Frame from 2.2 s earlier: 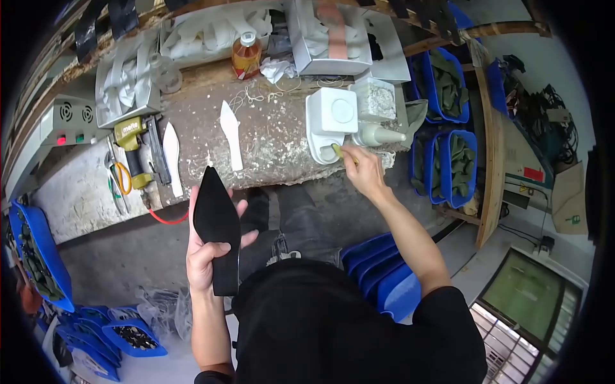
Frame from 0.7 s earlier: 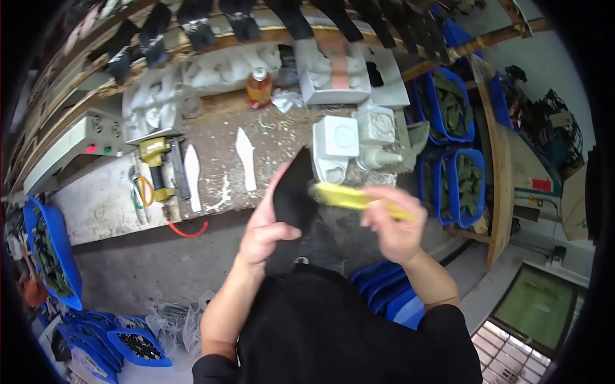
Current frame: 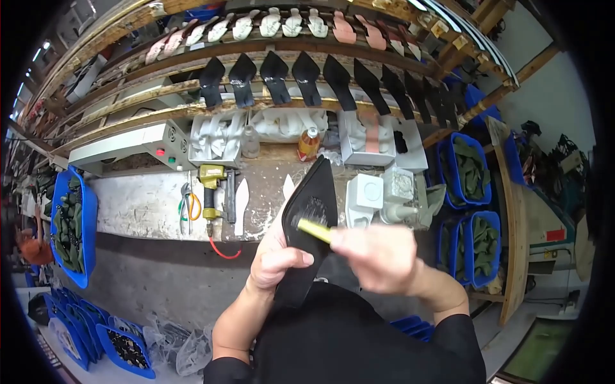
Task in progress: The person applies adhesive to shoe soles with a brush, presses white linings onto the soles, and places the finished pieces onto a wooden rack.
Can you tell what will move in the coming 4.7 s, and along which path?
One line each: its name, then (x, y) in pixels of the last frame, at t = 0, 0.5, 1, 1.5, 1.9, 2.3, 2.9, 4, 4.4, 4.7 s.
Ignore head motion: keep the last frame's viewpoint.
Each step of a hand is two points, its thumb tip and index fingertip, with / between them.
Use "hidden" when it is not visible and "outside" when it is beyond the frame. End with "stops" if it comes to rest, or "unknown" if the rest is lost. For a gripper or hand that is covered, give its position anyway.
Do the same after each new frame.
yellow glue brush: (319, 231) (314, 264) (383, 181) (377, 188) (363, 195) (345, 182) (305, 217) (299, 253) (298, 286) (301, 284)
stack of black soles: (368, 208) (295, 242) (301, 224) (294, 237) (287, 225) (300, 233) (281, 230) (257, 209) (251, 212) (257, 215)
black pointed sole: (369, 208) (298, 243) (304, 224) (297, 237) (290, 225) (302, 233) (283, 230) (263, 208) (254, 211) (259, 215)
right hand: (358, 225)/(348, 212) (361, 278)/(344, 283) (390, 157)/(379, 143) (383, 157)/(368, 144) (382, 204)/(374, 188) (371, 182)/(357, 170) (329, 229)/(311, 226) (327, 277)/(311, 278) (327, 280)/(317, 283) (312, 280)/(307, 277)

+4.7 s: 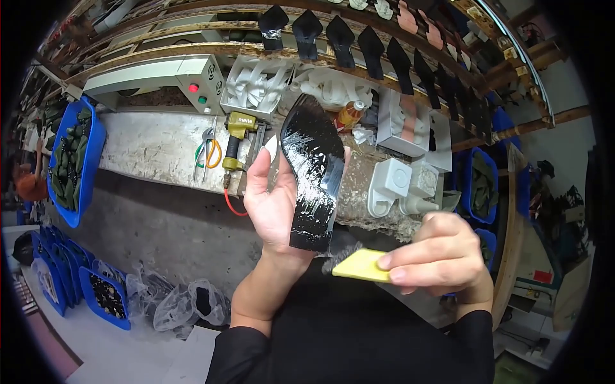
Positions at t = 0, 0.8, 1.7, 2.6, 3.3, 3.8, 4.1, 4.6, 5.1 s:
yellow glue brush: (367, 267) (356, 200) (341, 179) (364, 159) (340, 158) (344, 140) (378, 126) (462, 137) (463, 202)
stack of black soles: (311, 173) (312, 180) (296, 191) (273, 163) (294, 164) (296, 142) (314, 145) (376, 148) (347, 127)
black pointed sole: (314, 173) (314, 179) (299, 192) (276, 163) (296, 163) (315, 144) (340, 151) (402, 158) (359, 130)
white lining strip: (321, 155) (321, 155) (321, 155) (321, 155) (324, 155) (316, 150) (339, 159) (396, 163) (357, 130)
left hand: (260, 151)/(293, 121) (255, 157)/(305, 126) (227, 189)/(285, 150) (247, 156)/(271, 131) (281, 156)/(295, 148) (306, 168)/(308, 136) (343, 202)/(331, 143) (401, 220)/(390, 145) (322, 108)/(353, 82)
right hand: (383, 263)/(376, 259) (392, 228)/(382, 215) (364, 176)/(352, 172) (371, 159)/(365, 148) (343, 157)/(342, 153) (352, 137)/(344, 130) (388, 124)/(380, 115) (476, 133)/(478, 117) (473, 199)/(478, 199)

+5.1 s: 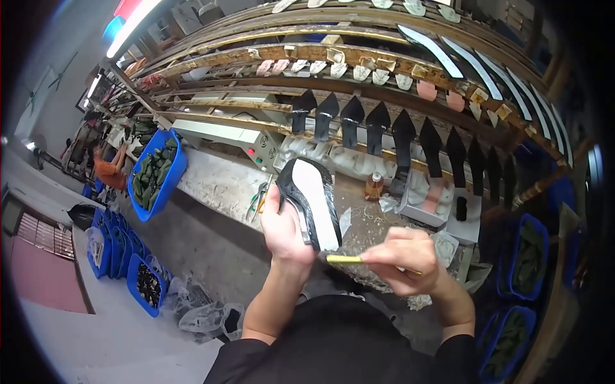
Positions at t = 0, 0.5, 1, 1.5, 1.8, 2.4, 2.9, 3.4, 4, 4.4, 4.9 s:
yellow glue brush: (348, 259) (360, 180) (407, 133) (418, 73) (423, 79) (326, 208) (346, 260) (378, 280) (404, 284) (402, 285) (386, 263)
stack of black soles: (293, 200) (258, 111) (321, 61) (340, 21) (340, 21) (263, 112) (290, 177) (314, 200) (324, 267) (317, 281) (355, 267)
black pointed sole: (313, 202) (288, 107) (345, 58) (384, 40) (389, 40) (389, 40) (389, 40) (389, 40) hidden hidden hidden
black pointed sole: hidden hidden hidden hidden hidden hidden hidden hidden (324, 267) (317, 281) (356, 267)
white lining strip: (315, 202) (287, 105) (347, 56) (386, 37) (391, 39) (391, 39) (391, 39) (391, 39) hidden hidden hidden
left hand: (275, 188)/(300, 169) (238, 108)/(261, 82) (294, 40)/(317, 25) (349, 10)/(360, 4) (336, 10)/outside (230, 93)/(242, 76) (263, 162)/(265, 131) (288, 178)/(298, 158) (317, 253)/(327, 239) (316, 289)/(324, 258) (346, 283)/(366, 241)
right hand: (374, 261)/(365, 259) (313, 180)/(328, 143) (377, 121)/(397, 97) (399, 66)/(416, 56) (402, 71)/(420, 58) (308, 186)/(324, 159) (325, 243)/(342, 209) (373, 260)/(380, 230) (406, 286)/(407, 282) (405, 284)/(403, 281) (389, 279)/(390, 267)

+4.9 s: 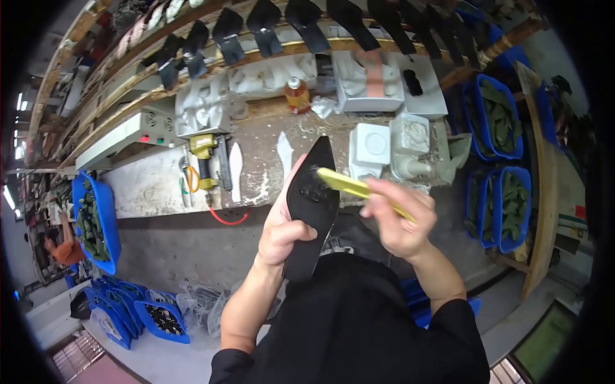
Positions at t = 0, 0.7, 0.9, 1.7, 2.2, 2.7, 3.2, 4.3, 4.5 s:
yellow glue brush: (354, 187) (308, 199) (299, 200) (329, 195) (292, 198) (279, 215) (271, 241) (258, 253) (280, 272)
stack of black soles: (310, 206) (272, 229) (263, 237) (265, 235) (284, 228) (276, 225) (256, 201) (227, 187) (219, 191)
black pointed sole: (312, 206) (275, 228) (266, 236) (268, 235) (286, 228) (278, 225) (258, 200) (229, 186) (221, 190)
left hand: (311, 237)/(309, 163) (271, 275)/(265, 185) (264, 289)/(258, 189) (273, 287)/(247, 186) (290, 283)/(274, 197) (250, 243)/(253, 198) (244, 220)/(223, 172) (203, 185)/(210, 149) (193, 191)/(199, 152)
right hand: (369, 209)/(363, 192) (341, 212)/(324, 203) (339, 206)/(323, 195) (362, 176)/(347, 161) (343, 216)/(324, 205) (316, 228)/(300, 219) (318, 251)/(295, 253) (315, 284)/(307, 287) (299, 276)/(292, 281)

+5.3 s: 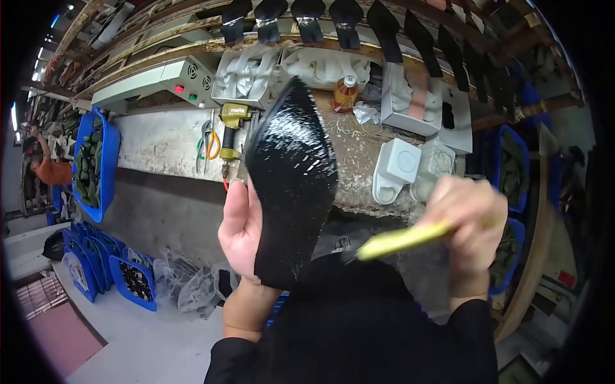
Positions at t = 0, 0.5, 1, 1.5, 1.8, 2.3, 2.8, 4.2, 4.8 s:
yellow glue brush: (402, 240) (405, 169) (291, 214) (325, 150) (325, 148) (328, 100) (335, 126) (361, 151) (347, 121)
stack of black soles: (288, 182) (278, 193) (253, 199) (235, 183) (220, 174) (198, 150) (211, 196) (259, 157) (268, 165)
black pointed sole: (292, 182) (285, 193) (260, 198) (239, 182) (225, 174) (205, 149) (216, 196) (270, 156) (298, 172)
white lining strip: (316, 144) (316, 144) (316, 144) (316, 144) (316, 144) (316, 144) (316, 144) (274, 210) (293, 177)
left hand: (244, 182)/(273, 148) (205, 235)/(256, 162) (201, 235)/(235, 171) (196, 208)/(225, 163) (196, 194)/(220, 157) (180, 179)/(200, 128) (195, 218)/(207, 180) (251, 194)/(264, 128) (310, 224)/(295, 151)
right hand: (447, 233)/(430, 222) (439, 173)/(429, 150) (333, 228)/(319, 219) (341, 151)/(328, 135) (327, 147)/(329, 143) (334, 98)/(332, 90) (336, 126)/(333, 124) (307, 181)/(322, 172) (304, 149)/(322, 145)

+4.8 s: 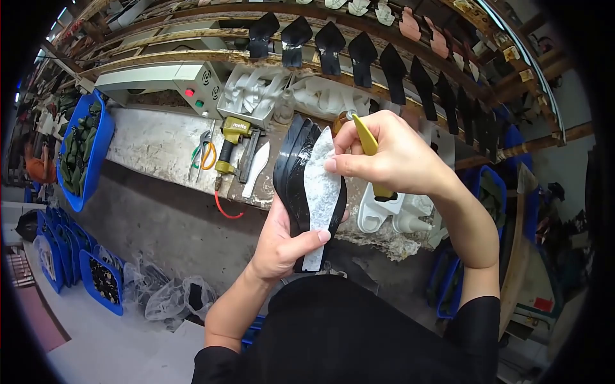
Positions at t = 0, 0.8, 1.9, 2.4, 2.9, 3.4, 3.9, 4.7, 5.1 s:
yellow glue brush: (371, 154) (386, 160) (247, 187) (207, 117) (244, 11) (385, 19) outside (226, 80) (213, 148)
stack of black soles: (290, 182) (295, 201) (204, 153) (165, 104) (135, 30) outside outside (149, 7) (143, 100)
black pointed sole: (317, 192) (325, 210) (218, 149) (184, 105) (171, 37) outside outside outside outside
white lining strip: (321, 194) (327, 214) (217, 146) (183, 102) (172, 32) outside outside outside outside
left hand: (324, 239)/(315, 174) (319, 270)/(317, 198) (207, 170)/(229, 130) (142, 100)/(176, 72) (117, 34)/outside unknown
right hand: (333, 172)/(347, 170) (389, 157)/(380, 141) (272, 192)/(254, 187) (214, 132)/(194, 115) (259, 4)/outside (333, 2)/outside outside (199, 81)/(216, 53) (174, 174)/(191, 114)

